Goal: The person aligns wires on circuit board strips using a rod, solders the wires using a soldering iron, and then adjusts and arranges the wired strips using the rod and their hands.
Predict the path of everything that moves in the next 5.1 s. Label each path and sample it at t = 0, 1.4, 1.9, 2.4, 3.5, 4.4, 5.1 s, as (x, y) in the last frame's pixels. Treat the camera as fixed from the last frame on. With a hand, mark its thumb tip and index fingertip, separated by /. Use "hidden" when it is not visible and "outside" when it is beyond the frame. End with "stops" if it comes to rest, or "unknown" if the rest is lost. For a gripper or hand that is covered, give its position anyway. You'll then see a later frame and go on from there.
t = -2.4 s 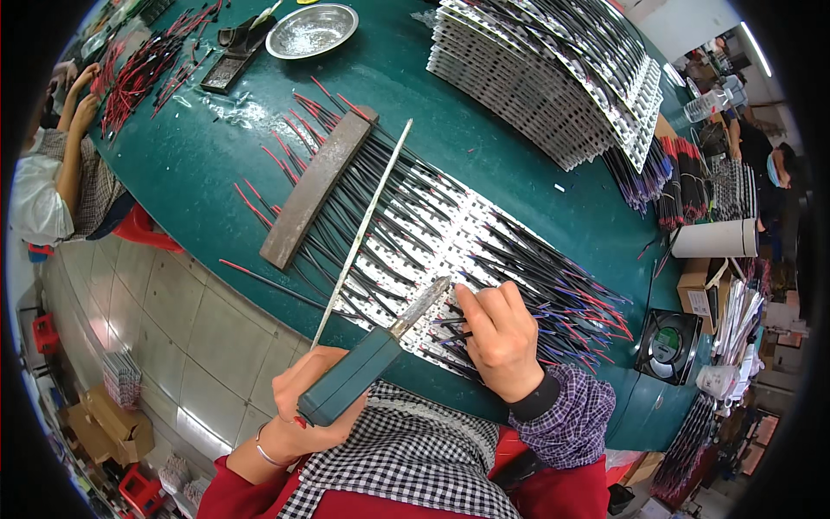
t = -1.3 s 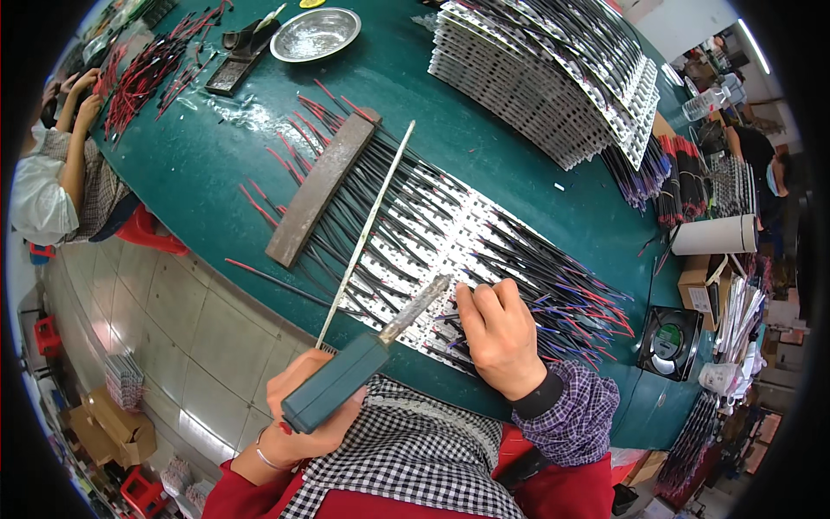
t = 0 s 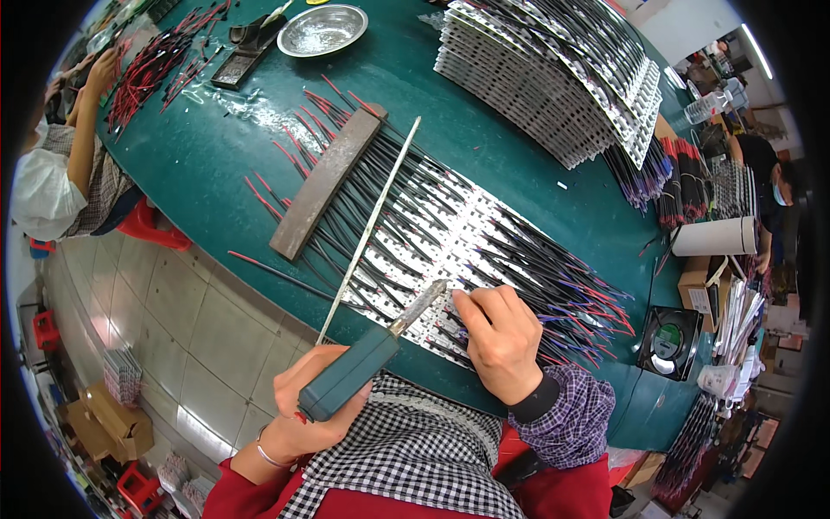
teal soldering gun: (366, 356) (371, 367) (376, 363) (390, 357) (337, 357) (332, 356) (363, 366)
left hand: (364, 387)/(356, 362) (363, 391)/(357, 369) (364, 390)/(355, 375) (383, 390)/(370, 360) (344, 390)/(335, 369) (342, 389)/(334, 367) (358, 397)/(352, 378)
right hand: (477, 320)/(460, 295) (469, 317)/(460, 295) (463, 317)/(458, 295) (484, 318)/(472, 305) (475, 319)/(467, 301) (475, 340)/(468, 322) (461, 324)/(452, 308)

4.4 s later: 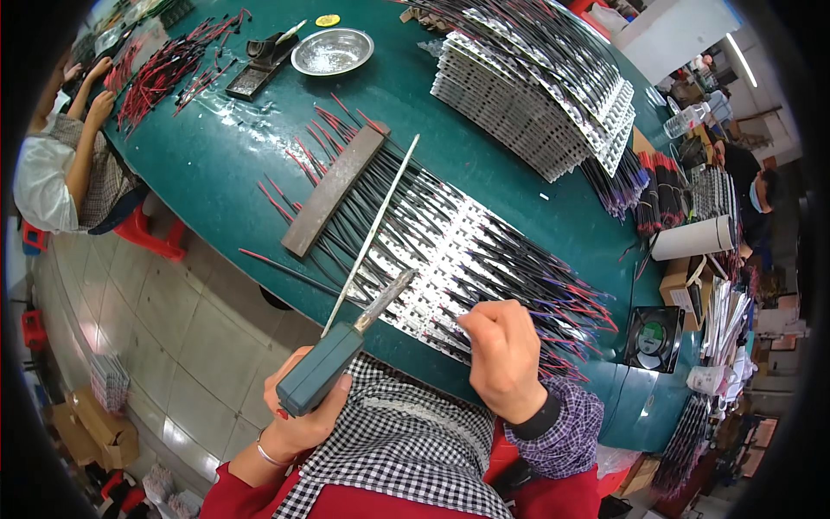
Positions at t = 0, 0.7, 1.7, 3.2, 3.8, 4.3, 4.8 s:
teal soldering gun: (335, 352) (365, 361) (358, 368) (359, 369) (371, 371) (315, 380) (103, 295)
left hand: (344, 384)/(337, 362) (359, 392)/(355, 372) (356, 391)/(350, 377) (355, 395)/(352, 376) (362, 397)/(353, 384) (319, 397)/(307, 381) (130, 352)/(115, 301)
right hand: (470, 333)/(464, 315) (455, 322)/(448, 307) (451, 327)/(446, 308) (451, 327)/(446, 312) (452, 329)/(446, 309) (450, 329)/(445, 308) (546, 343)/(535, 334)

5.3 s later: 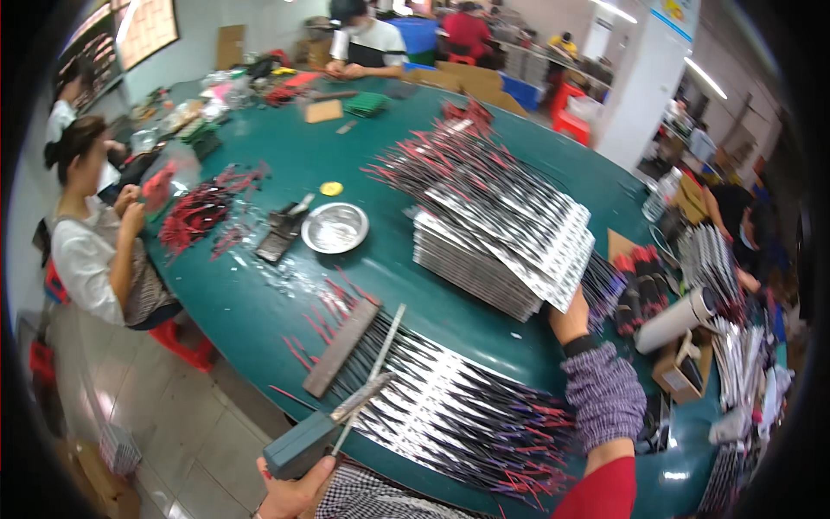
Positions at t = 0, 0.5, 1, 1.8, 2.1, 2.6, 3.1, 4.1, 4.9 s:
teal soldering gun: (315, 432) (330, 430) (322, 451) (344, 480) (354, 480) (362, 480) (354, 485) (335, 486) (354, 490)
left hand: (322, 459)/(305, 432) (343, 458)/(335, 438) (339, 480)/(326, 463) (348, 506)/(342, 486) (355, 503)/(348, 488) (359, 502)/(351, 490) (352, 504)/(345, 489) (343, 506)/(337, 491) (350, 510)/(344, 493)
right hand: (556, 297)/(551, 280) (571, 332)/(565, 316) (553, 348)/(557, 348) (437, 455)/(426, 439) (435, 456)/(426, 439) (437, 454)/(426, 440) (434, 458)/(427, 440) (430, 461)/(426, 445) (427, 467)/(421, 450)

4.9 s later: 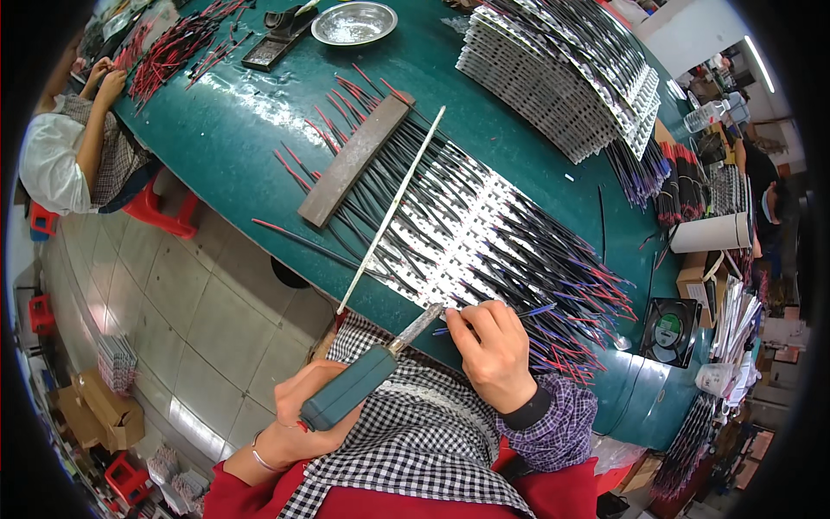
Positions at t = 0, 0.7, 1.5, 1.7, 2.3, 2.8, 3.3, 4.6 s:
teal soldering gun: (368, 370) (360, 374) (369, 377) (370, 378) (231, 184) (274, 122) (264, 129) (264, 129)
thin white rod: (393, 208) (393, 208) (393, 208) (393, 208) (393, 208) (393, 208) (376, 196) (409, 258)
left hand: (359, 397)/(353, 373) (357, 399)/(346, 384) (359, 404)/(345, 390) (359, 405)/(345, 390) (238, 219)/(246, 198) (265, 143)/(243, 140) (330, 292)/(331, 263) (341, 326)/(353, 297)
right hand: (458, 335)/(453, 310) (457, 335)/(454, 310) (453, 338)/(453, 315) (453, 341)/(452, 315) (506, 350)/(495, 318) (494, 266)/(482, 234) (485, 251)/(475, 225) (469, 249)/(460, 227)

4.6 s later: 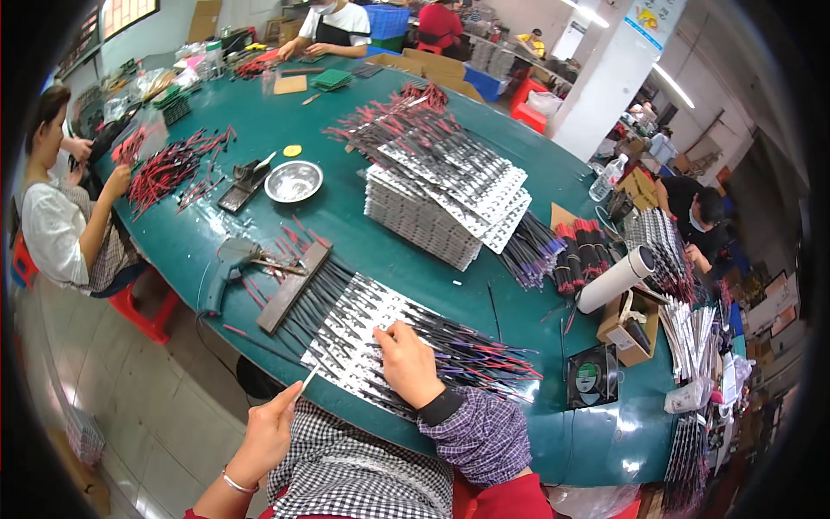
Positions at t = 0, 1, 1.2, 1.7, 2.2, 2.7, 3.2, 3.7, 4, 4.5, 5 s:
thin white rod: (327, 348) (358, 312) (364, 316) (381, 300) (425, 314) (449, 359) (461, 367) (472, 374) (467, 371) hidden hidden
left hand: (290, 407)/(298, 385) (332, 365)/(339, 351) (340, 373)/(346, 358) (363, 368)/(365, 347) (385, 388)/(404, 359) (389, 422)/(413, 388) (407, 432)/(425, 402) (414, 435)/(430, 408) (419, 431)/(432, 401) (436, 428)/(442, 396) (439, 431)/(444, 400)
right hand: (385, 348)/(375, 331) (387, 353)/(376, 334) (388, 358)/(376, 339) (397, 365)/(381, 345) (420, 394)/(400, 369) (533, 385)/(524, 365) (501, 290)/(498, 277) (507, 259)/(503, 243) (505, 265)/(497, 249) (527, 270)/(536, 261) (535, 279)/(538, 276)

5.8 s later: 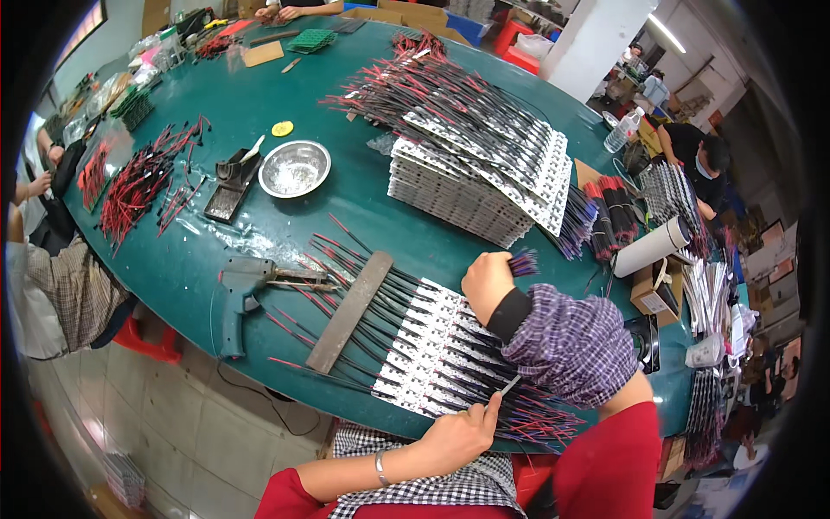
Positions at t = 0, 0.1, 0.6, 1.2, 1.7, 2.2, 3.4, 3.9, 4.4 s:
teal soldering gun: (246, 282) (246, 282) (246, 282) (246, 282) (225, 293) (385, 361) (419, 354) (400, 356) (411, 356)
thin white rod: (510, 385) (505, 388) (376, 352) (409, 292) stops
bundle of purple-tipped black wires: (517, 265) (528, 269) (521, 313) stops
left hand: (473, 430)/(496, 390) (466, 435)/(491, 392) (336, 419)/(354, 386) (242, 323)/(229, 291) (227, 336)/(206, 313) (397, 397)/(380, 358) (419, 380)/(408, 364) (406, 385)/(398, 364) (411, 386)/(404, 365)
right hand: (482, 291)/(486, 288) (475, 274)/(479, 271) (476, 295)/(469, 267) (479, 321)/(462, 295) (469, 324)/(461, 303) (466, 325)/(459, 304) unknown

